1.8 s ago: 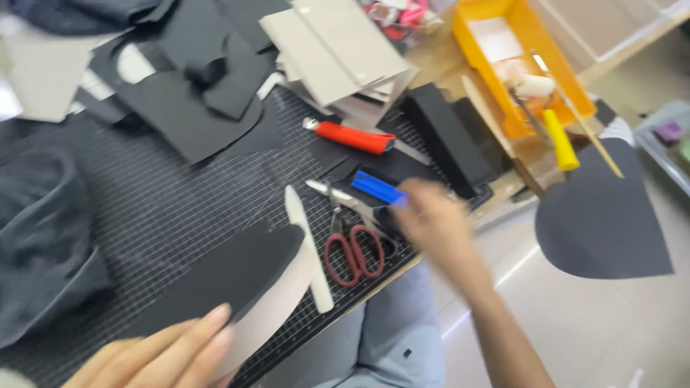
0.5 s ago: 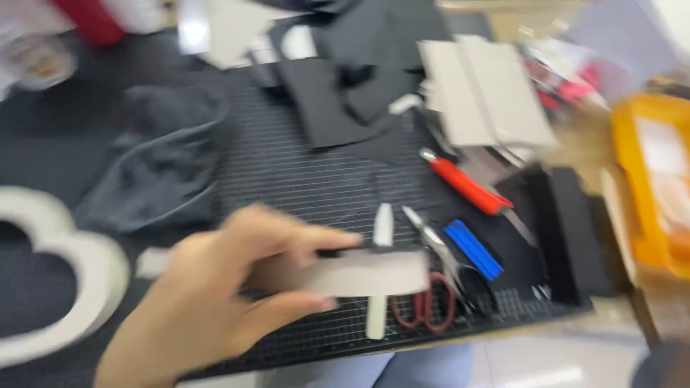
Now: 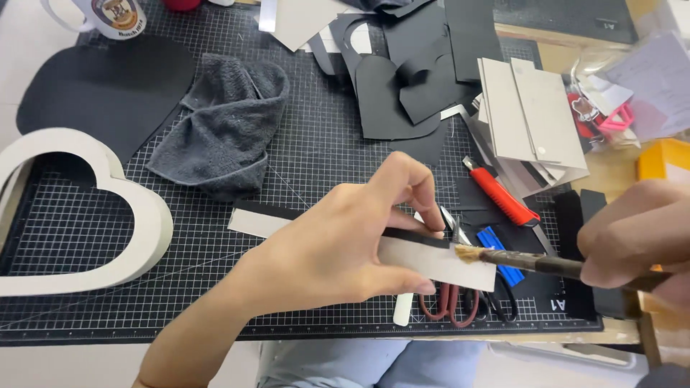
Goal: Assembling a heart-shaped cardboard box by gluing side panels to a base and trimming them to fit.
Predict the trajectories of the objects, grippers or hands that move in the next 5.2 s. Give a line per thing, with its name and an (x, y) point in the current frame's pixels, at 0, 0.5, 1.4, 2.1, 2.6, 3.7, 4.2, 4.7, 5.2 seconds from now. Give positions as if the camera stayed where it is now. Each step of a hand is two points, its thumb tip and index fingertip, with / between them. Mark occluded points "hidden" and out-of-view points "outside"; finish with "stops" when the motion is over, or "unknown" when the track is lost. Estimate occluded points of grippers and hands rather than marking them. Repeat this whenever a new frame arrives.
black-covered heart-shaped cardboard box: (372, 248) (362, 249) (359, 252) (369, 244) (402, 252) (377, 256) (357, 254) (368, 257) (452, 278)
wooden-handled glue brush: (561, 267) (543, 246) (565, 251) (570, 242) (586, 258) (542, 247) (512, 260) (580, 227) (621, 247)
left hand: (425, 296)/(423, 213) (432, 292)/(414, 218) (427, 300)/(412, 220) (427, 268)/(438, 227) (428, 273)/(453, 252) (376, 286)/(365, 305) (356, 306)/(313, 256) (200, 186)/(201, 180) (249, 185)/(271, 175)
right hand: (609, 282)/(620, 281) (636, 252)/(641, 258) (641, 219)/(670, 276) (571, 252)/(573, 239) (489, 240)/(539, 250) (463, 226)/(512, 234) (421, 286)/(493, 249) (433, 285)/(501, 248) (478, 290)/(531, 256)

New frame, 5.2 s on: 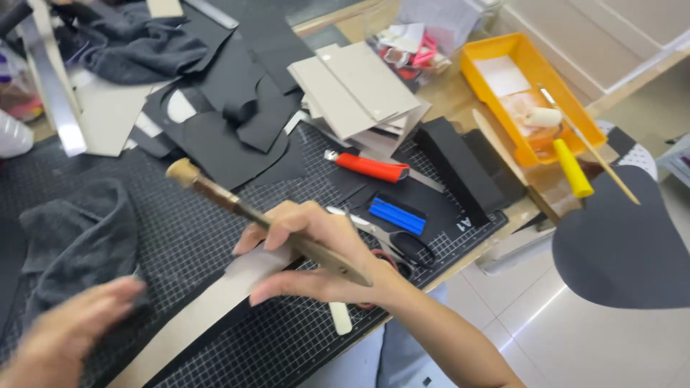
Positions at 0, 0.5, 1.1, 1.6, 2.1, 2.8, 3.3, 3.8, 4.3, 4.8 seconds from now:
black-covered heart-shaped cardboard box: (205, 315) (225, 293) (270, 295) (208, 339) (195, 345) (191, 348) (190, 349) (180, 355) (179, 354) (193, 338)
wooden-handled glue brush: (264, 222) (533, 86) hidden hidden hidden hidden hidden hidden hidden hidden
blue plastic squeegee: (398, 213) (398, 213) (398, 213) (381, 202) (317, 299) (309, 301) (316, 309) (331, 287) (325, 275) (329, 290)
left hand: (96, 312)/(126, 284) (189, 358)/(181, 278) (285, 344)/(250, 278) (271, 371)/(243, 308) outside/(246, 316) (268, 382)/(246, 326) (263, 370)/(242, 327) (264, 382)/(191, 320) (262, 377)/(182, 314) (285, 365)/(188, 305)
right hand: (257, 301)/(275, 247) (512, 98)/(508, 97) (349, 234)/(346, 218) (383, 208)/(386, 189) (327, 324)/(307, 327) (319, 328)/(294, 325) (327, 329)/(303, 329) (343, 309)/(308, 315) (331, 279)/(303, 299) (338, 298)/(302, 309)

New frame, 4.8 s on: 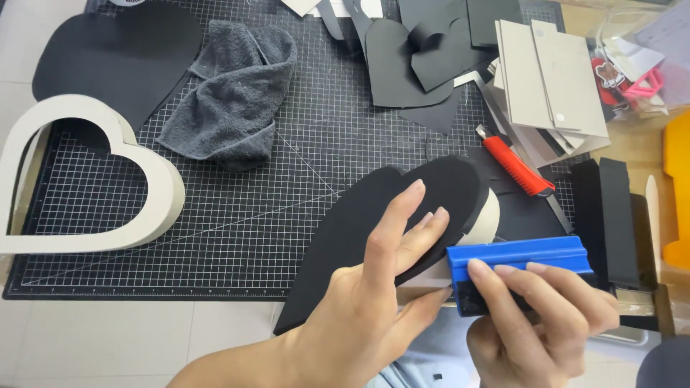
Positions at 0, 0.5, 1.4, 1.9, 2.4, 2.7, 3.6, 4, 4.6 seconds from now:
black-covered heart-shaped cardboard box: (383, 226) (385, 230) (387, 232) (387, 230) (387, 228) (391, 228) (395, 232) (395, 230) (430, 225)
blue plastic squeegee: (517, 267) (535, 254) (524, 259) (527, 256) (525, 263) (522, 262) (530, 267) (527, 261) (584, 279)
left hand: (442, 304)/(414, 196) (450, 300)/(425, 205) (450, 294)/(433, 216) (448, 288)/(435, 219) (442, 283)/(439, 216) (439, 280)/(442, 220) (451, 279)/(447, 230) (450, 280)/(448, 234) (442, 285)/(428, 244)
right hand: (518, 280)/(475, 266) (532, 269)/(487, 260) (529, 272)/(488, 257) (530, 273)/(491, 255) (513, 278)/(474, 262) (509, 274)/(478, 258) (524, 267)/(493, 254) (531, 287)/(477, 267) (575, 279)/(584, 264)

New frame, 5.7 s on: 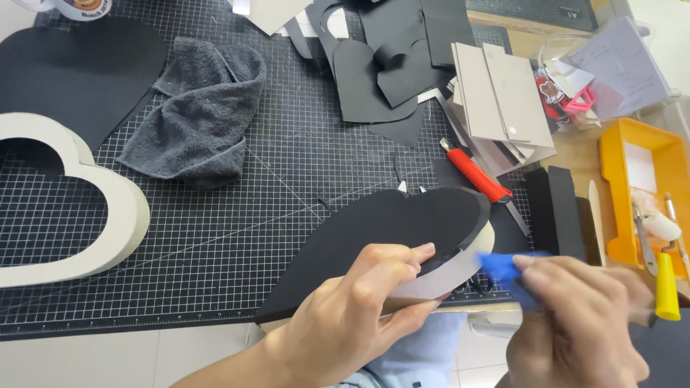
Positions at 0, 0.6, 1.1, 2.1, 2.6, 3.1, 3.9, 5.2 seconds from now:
black-covered heart-shaped cardboard box: (383, 239) (381, 238) (385, 238) (391, 241) (385, 246) (365, 251) (356, 256) (377, 160)
blue plastic squeegee: (511, 272) (505, 262) (520, 279) (513, 283) (533, 256) (443, 356) (425, 338) (519, 253)
left hand: (433, 301)/(403, 271) (436, 298)/(409, 289) (444, 294)/(416, 281) (444, 294)/(419, 293) (431, 298)/(408, 290) (395, 316)/(374, 278) (392, 332)/(394, 322) (321, 275)/(327, 277)
right hand: (538, 289)/(522, 277) (520, 284)/(470, 292) (519, 295)/(491, 298) (508, 306)/(480, 299) (549, 259)/(543, 259) (421, 301)/(455, 242) (434, 305)/(435, 297) (423, 262)/(442, 230)

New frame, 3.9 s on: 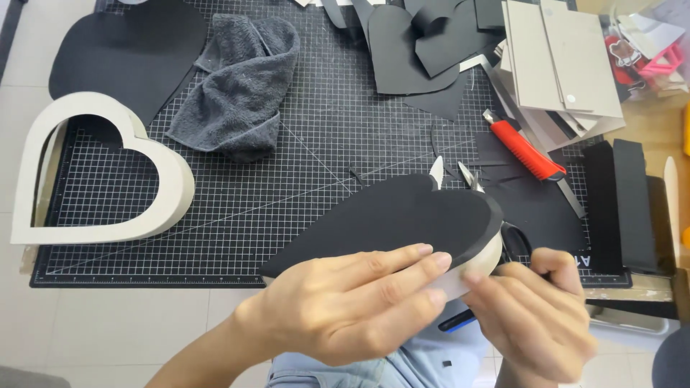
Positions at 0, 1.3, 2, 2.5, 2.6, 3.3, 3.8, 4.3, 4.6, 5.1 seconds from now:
black-covered heart-shaped cardboard box: (388, 232) (415, 133) (507, 226) (566, 232) (594, 226) (574, 215) (557, 189) (568, 201) (565, 201) (574, 196)
blue plastic squeegee: (459, 319) (562, 232) stops
left hand: (423, 310)/(425, 299) (352, 250)/(358, 252) (342, 236)/(307, 196) (371, 218)/(393, 186) (401, 244)/(422, 207) (491, 258)/(500, 257) (472, 262)/(479, 259) (479, 271)/(487, 266) (484, 269)/(483, 266) (473, 271)/(485, 262)
right hand: (471, 286)/(473, 279) (462, 244)/(485, 211) (575, 229)/(591, 166) (588, 262)/(574, 243) (585, 247)/(554, 243) (559, 293)/(573, 301) (500, 272)/(494, 275) (513, 286)/(507, 272) (514, 277)/(495, 280) (504, 288)/(484, 286)

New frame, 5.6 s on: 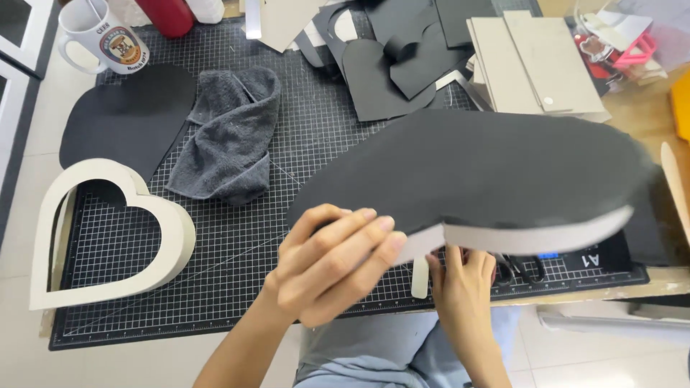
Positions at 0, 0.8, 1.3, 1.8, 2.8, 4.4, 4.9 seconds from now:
black-covered heart-shaped cardboard box: (469, 181) (418, 199) (425, 203) (425, 213) (412, 192) (405, 219) (399, 220)
red-handled scissors: (498, 269) (483, 313) (421, 327) (446, 355) (438, 269) (423, 282) (423, 282)
left hand: (396, 246)/(397, 242) (365, 240)/(367, 244) (381, 253)/(378, 256) (396, 269)/(391, 278) (353, 220)/(368, 215) (333, 172)/(411, 152) (398, 213)/(430, 103)
right hand: (431, 259)/(446, 243) (473, 335)/(477, 302) (453, 373)/(424, 338) outside/(451, 381) (460, 266)/(464, 246) unknown

